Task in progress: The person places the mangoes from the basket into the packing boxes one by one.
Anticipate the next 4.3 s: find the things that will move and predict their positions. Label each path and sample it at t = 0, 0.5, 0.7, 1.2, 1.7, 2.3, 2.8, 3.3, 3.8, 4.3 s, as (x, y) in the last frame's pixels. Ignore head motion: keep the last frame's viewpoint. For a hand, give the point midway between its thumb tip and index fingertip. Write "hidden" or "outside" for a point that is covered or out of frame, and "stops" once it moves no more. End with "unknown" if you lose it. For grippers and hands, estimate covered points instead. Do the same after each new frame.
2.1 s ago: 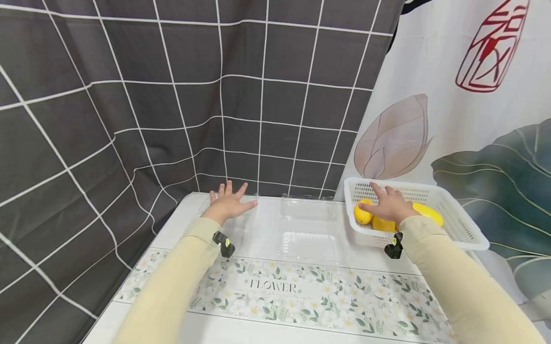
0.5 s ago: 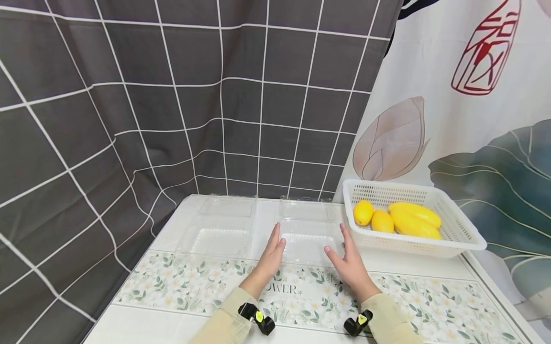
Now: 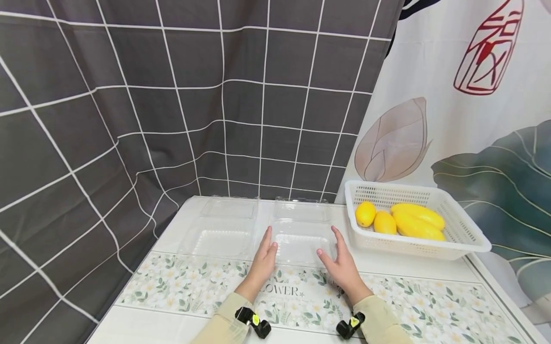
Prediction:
small yellow mango: (366, 214) (366, 214) (366, 214) (366, 214) (366, 214) (364, 215) (365, 220) (365, 215) (356, 192) (319, 207)
right hand: (331, 239) (345, 218) (361, 192) (387, 180) (386, 188) (371, 195) (365, 214) (366, 209) (358, 186) (321, 205)

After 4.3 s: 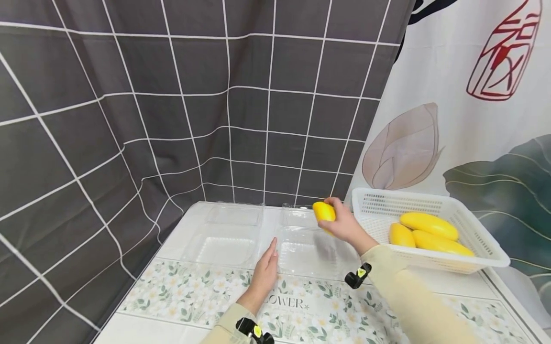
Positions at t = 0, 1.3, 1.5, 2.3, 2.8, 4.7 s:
small yellow mango: (325, 215) (290, 256) (290, 256) (295, 259) stops
large yellow mango: (443, 246) (443, 246) (443, 246) (443, 246) (443, 246) (431, 237)
right hand: (327, 213) (288, 257) (287, 257) (305, 232) (357, 198) (434, 238)

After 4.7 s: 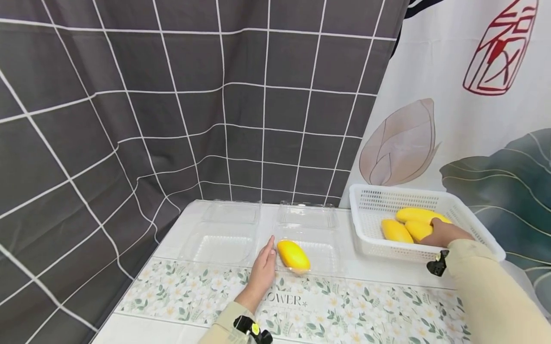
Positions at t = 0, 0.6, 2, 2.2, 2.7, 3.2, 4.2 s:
large yellow mango: (428, 233) (415, 201) (329, 228) (323, 234) (316, 247) (314, 250) (313, 252)
right hand: (431, 234) (416, 200) (333, 223) (327, 230) (317, 239) (316, 241) (321, 236)

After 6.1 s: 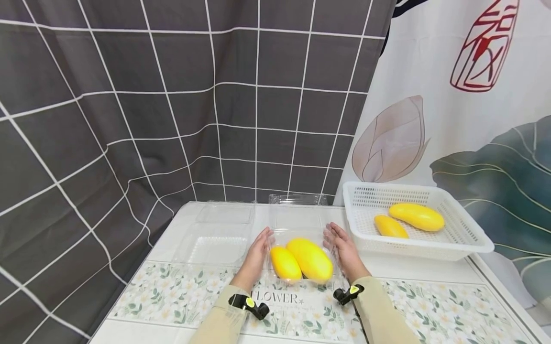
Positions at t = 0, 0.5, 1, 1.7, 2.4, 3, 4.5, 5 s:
small yellow mango: (286, 265) (287, 265) (287, 269) (288, 272) (290, 260) (286, 249) (284, 238) (285, 239)
large yellow mango: (310, 260) (310, 261) (311, 263) (313, 266) (315, 255) (310, 244) (308, 234) (308, 234)
clear plastic clamshell box: (301, 247) (302, 247) (301, 250) (303, 253) (305, 251) (301, 242) (299, 234) (299, 234)
left hand: (271, 232) (270, 231) (268, 229) (266, 225) (280, 245) (281, 239) (268, 238) (268, 237)

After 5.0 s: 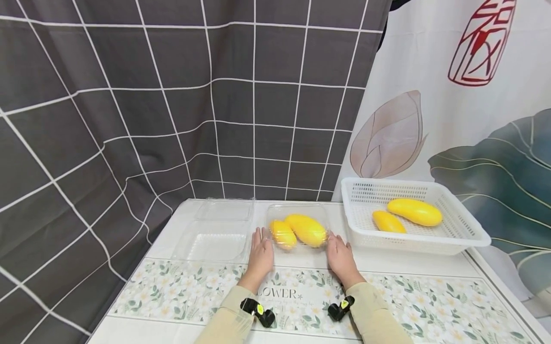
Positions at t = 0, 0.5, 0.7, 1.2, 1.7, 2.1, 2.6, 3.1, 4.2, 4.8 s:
small yellow mango: (283, 235) (283, 234) (283, 234) (283, 234) (285, 242) (291, 258) (305, 268) (317, 270) (368, 275) (390, 278)
large yellow mango: (307, 230) (306, 230) (306, 230) (307, 230) (309, 237) (316, 252) (333, 266) (345, 267) (399, 272) (422, 275)
clear plastic clamshell box: (298, 230) (299, 230) (299, 230) (299, 230) (300, 236) (308, 251) (324, 263) (337, 265) (390, 271) (414, 275)
left hand: (267, 234) (268, 233) (266, 231) (267, 229) (267, 237) (271, 248) (285, 257) (296, 260) (349, 274) (373, 278)

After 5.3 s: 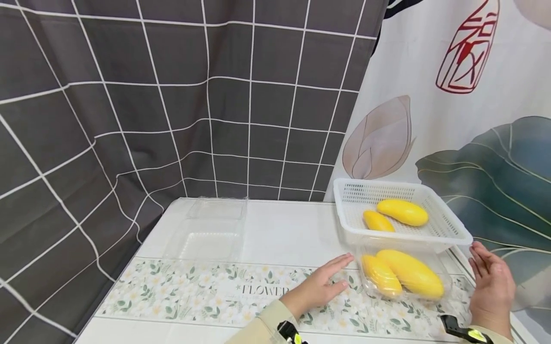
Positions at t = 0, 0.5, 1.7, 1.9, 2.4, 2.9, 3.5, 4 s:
clear plastic clamshell box: (208, 235) (208, 235) (208, 235) (213, 235) (239, 234) (270, 235) (287, 236) (288, 236)
left hand: (353, 269) (248, 206) (163, 228) (172, 229) (204, 226) (237, 228) (256, 232) (261, 234)
right hand: (482, 250) (377, 220) (249, 250) (248, 252) (270, 254) (303, 255) (325, 253) (346, 208)

